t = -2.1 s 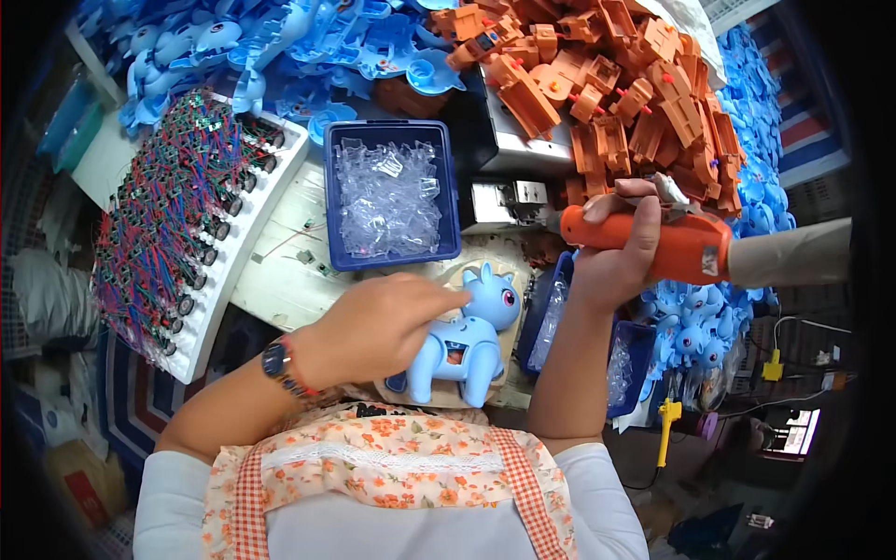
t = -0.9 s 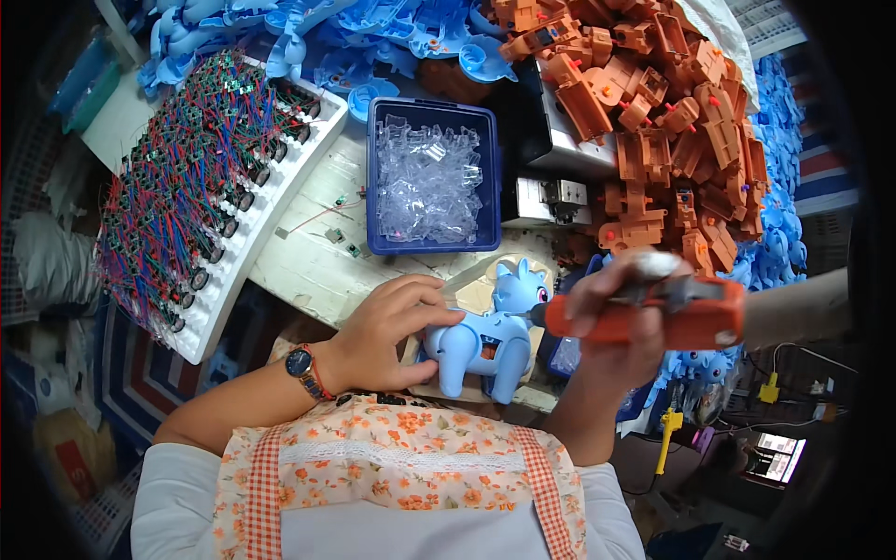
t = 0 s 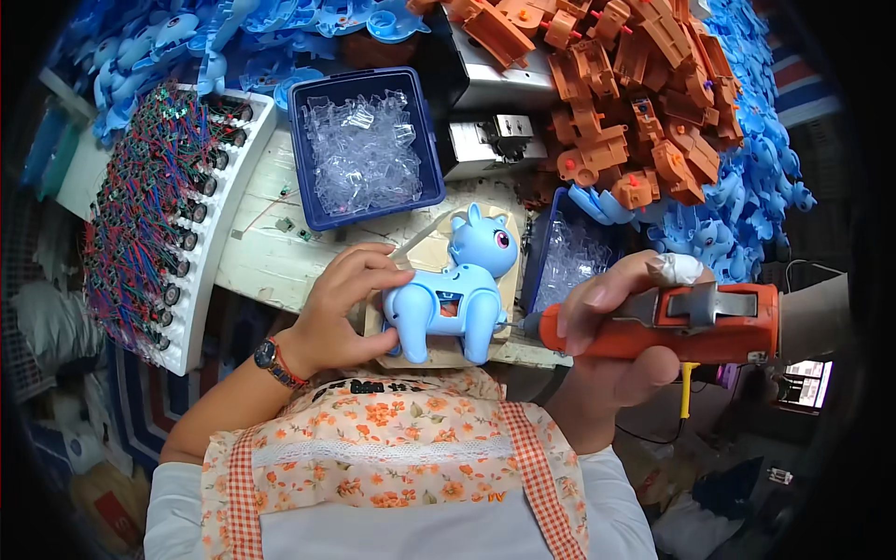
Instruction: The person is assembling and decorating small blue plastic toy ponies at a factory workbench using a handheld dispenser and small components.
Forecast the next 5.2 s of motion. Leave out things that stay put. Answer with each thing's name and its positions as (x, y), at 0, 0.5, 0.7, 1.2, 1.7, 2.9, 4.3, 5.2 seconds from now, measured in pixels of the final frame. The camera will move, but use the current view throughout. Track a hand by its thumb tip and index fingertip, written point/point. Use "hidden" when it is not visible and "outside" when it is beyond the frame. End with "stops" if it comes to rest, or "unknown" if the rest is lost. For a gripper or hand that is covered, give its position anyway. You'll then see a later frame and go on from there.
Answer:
orange electric screwdriver: (658, 325) (617, 331) (686, 259) (627, 135) (613, 182) (654, 153) (531, 260) (535, 265)
left hand: (391, 327)/(413, 279) (394, 331)/(413, 276) (402, 330)/(413, 278) (401, 326)/(412, 278) (410, 321)/(412, 254) (411, 330)/(420, 265) (441, 342)/(425, 262) (440, 345)/(430, 262)
right hand: (666, 379)/(665, 232) (583, 383)/(598, 266) (683, 274)/(664, 180) (604, 104)/(608, 90) (612, 189)/(571, 95) (675, 137)/(602, 78) (540, 304)/(476, 118) (541, 297)/(468, 141)

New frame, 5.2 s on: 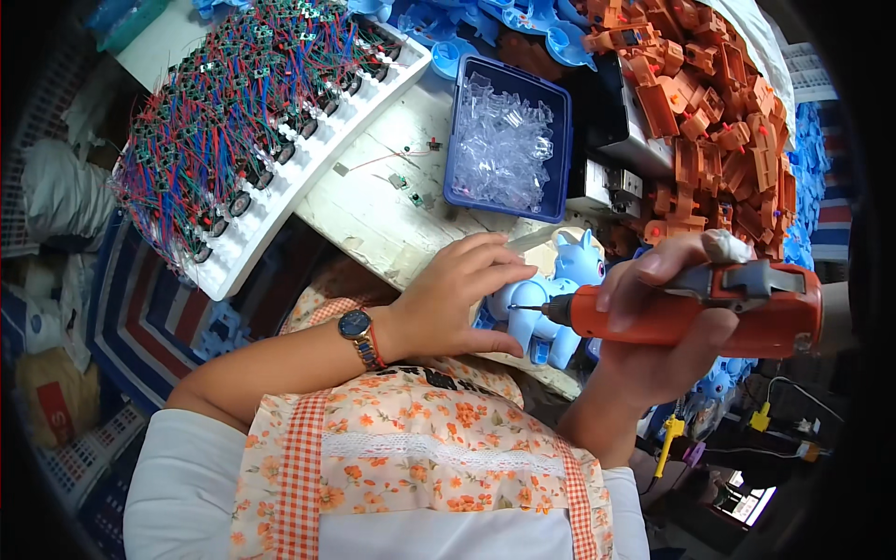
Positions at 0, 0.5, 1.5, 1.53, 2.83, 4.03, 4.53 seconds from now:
orange electric screwdriver: (689, 311) (661, 325) (770, 221) stops
small clear plastic piece: hidden hidden hidden hidden (560, 280) (547, 294) (538, 299)
small clear plastic piece: hidden hidden hidden hidden (564, 285) (548, 301) (544, 305)
left hand: (511, 350)/(535, 272) (504, 344)/(529, 273) (471, 153)/(489, 146) (472, 152)/(489, 144) (558, 282)/(556, 276) (515, 331)/(543, 295) (515, 336)/(527, 299)
right hand: (723, 332)/(686, 212) (647, 352)/(595, 300) (621, 331)/(632, 315) (618, 330)/(630, 314) (554, 299)/(569, 273) (541, 319)/(550, 306) (536, 338)/(542, 323)

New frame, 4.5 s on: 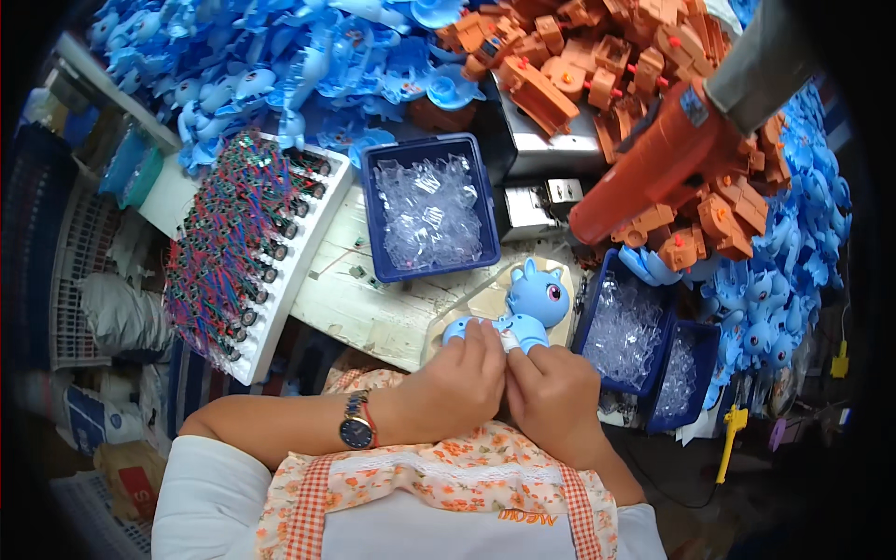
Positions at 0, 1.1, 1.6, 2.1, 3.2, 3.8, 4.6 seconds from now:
assembled blue toy pony: (510, 322) (455, 283) (476, 299) (476, 291) (473, 288) (472, 305) (436, 397)
small clear plastic piece: (501, 336) hidden (425, 277) (424, 273) (408, 276) (416, 287) (389, 417)
left hand: (487, 376)/(488, 339) (425, 317)/(454, 292) (443, 342)/(455, 313) (452, 342)/(465, 315) (445, 350)/(465, 310) (461, 382)/(475, 325) (414, 400)/(424, 345)
right hand: (510, 373)/(511, 358) (551, 362)/(559, 329) (488, 389)/(515, 376) (479, 371)/(476, 368) (486, 371)/(519, 342) (473, 374)/(511, 358) (478, 482)/(493, 377)

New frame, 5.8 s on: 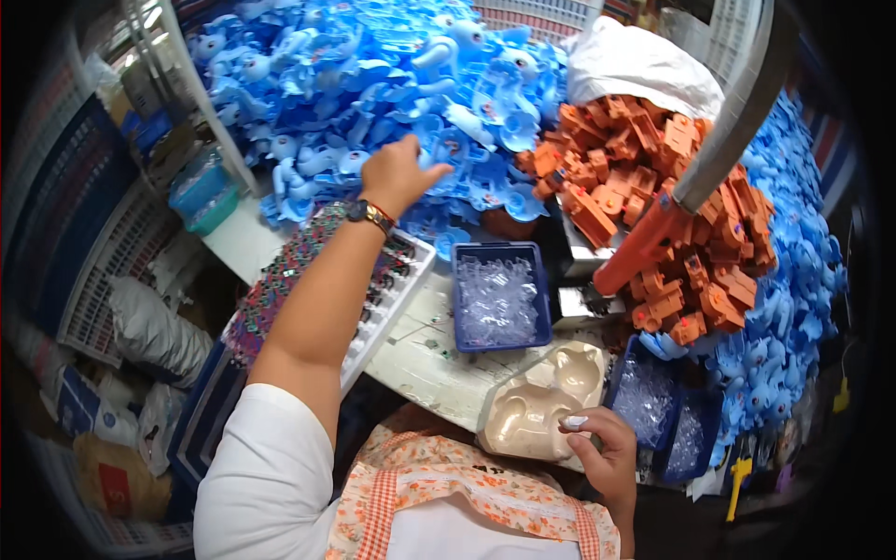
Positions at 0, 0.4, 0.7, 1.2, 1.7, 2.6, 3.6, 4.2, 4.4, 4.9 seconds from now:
blue pony half shell: hidden (409, 179) (537, 399) (555, 400) stops
orange plastic gearbox: (587, 216) (587, 216) (587, 216) (587, 216) (561, 233) (496, 314) (546, 414) (550, 404) (552, 397) (555, 407)
left hand: (440, 171)/(411, 158) (375, 188)/(374, 178) (468, 420)/(478, 419) (521, 312)/(541, 306) (550, 237)/(556, 228) (443, 342)/(447, 314) (542, 415)/(553, 398) (541, 420)/(549, 389) (543, 411)/(543, 383) (545, 415)/(545, 398)
right hand: (574, 438)/(569, 426) (598, 437)/(599, 425) (608, 439)/(618, 416) (614, 406)/(623, 399) (618, 401)/(628, 388) (499, 337)/(505, 299) (575, 434)/(579, 423) (576, 406)/(582, 388) (576, 396)/(582, 381) (641, 434)/(647, 424)

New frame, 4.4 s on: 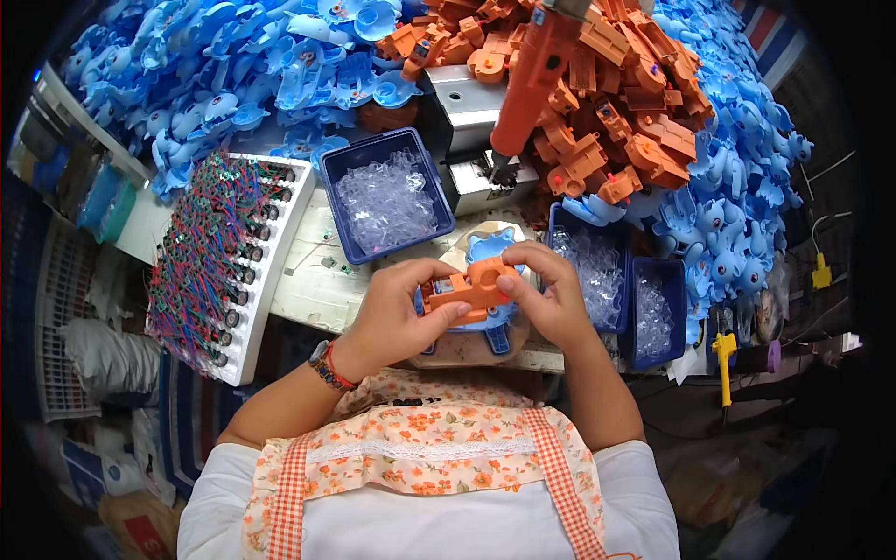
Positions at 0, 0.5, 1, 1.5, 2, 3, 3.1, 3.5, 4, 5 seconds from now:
yellow soldering iron: (724, 349) (724, 349) (724, 349) (734, 371) (714, 333) (692, 305) (692, 300) (683, 314) (690, 316) (520, 341)
small circuit board with wires and speaker: hidden hidden hidden hidden hidden hidden hidden hidden (217, 293) (451, 311)
left hand: (462, 309)/(455, 277) (473, 314)/(464, 294) (470, 325)/(459, 290) (444, 335)/(442, 284) (222, 220)/(221, 210) (269, 346)/(253, 337) (272, 345)/(256, 340) (211, 272)/(210, 269) (216, 290)/(212, 290) (423, 320)/(423, 292)
right hand: (497, 284)/(501, 265) (594, 316)/(599, 304) (704, 364)/(702, 363) (739, 371)/(743, 366) (737, 336)/(733, 322) (740, 303)/(720, 289) (732, 305)/(736, 270) (731, 312)/(725, 281) (729, 318)/(723, 292) (481, 362)/(506, 313)

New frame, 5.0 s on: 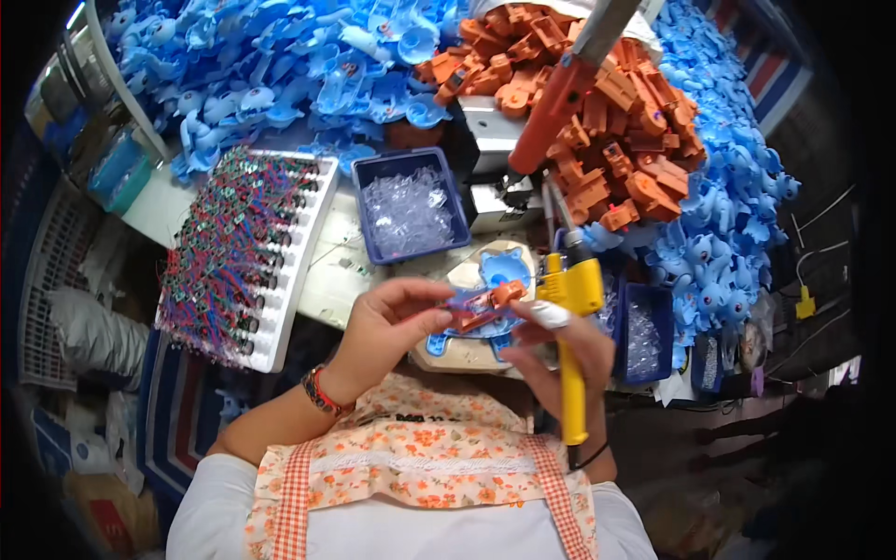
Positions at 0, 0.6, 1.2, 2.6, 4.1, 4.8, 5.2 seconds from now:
yellow soldering iron: (571, 297) (561, 315) (598, 318) (574, 322) (570, 349) (599, 351) (575, 349)
small circuit board with wires and speaker: (473, 308) (499, 339) (544, 342) (517, 351) (505, 375) (511, 371) (504, 374)
left hand: (443, 317)/(445, 292) (482, 342)/(495, 313) (309, 239)/(307, 224) (505, 354)/(507, 344) (487, 374)/(489, 371) (491, 371)/(497, 371) (488, 377)/(498, 364)
right hand: (498, 356)/(528, 307) (509, 357)/(528, 325) (550, 357)/(590, 324) (525, 374)/(551, 332) (530, 389)/(554, 354) (553, 386)/(588, 349) (523, 387)/(560, 352)

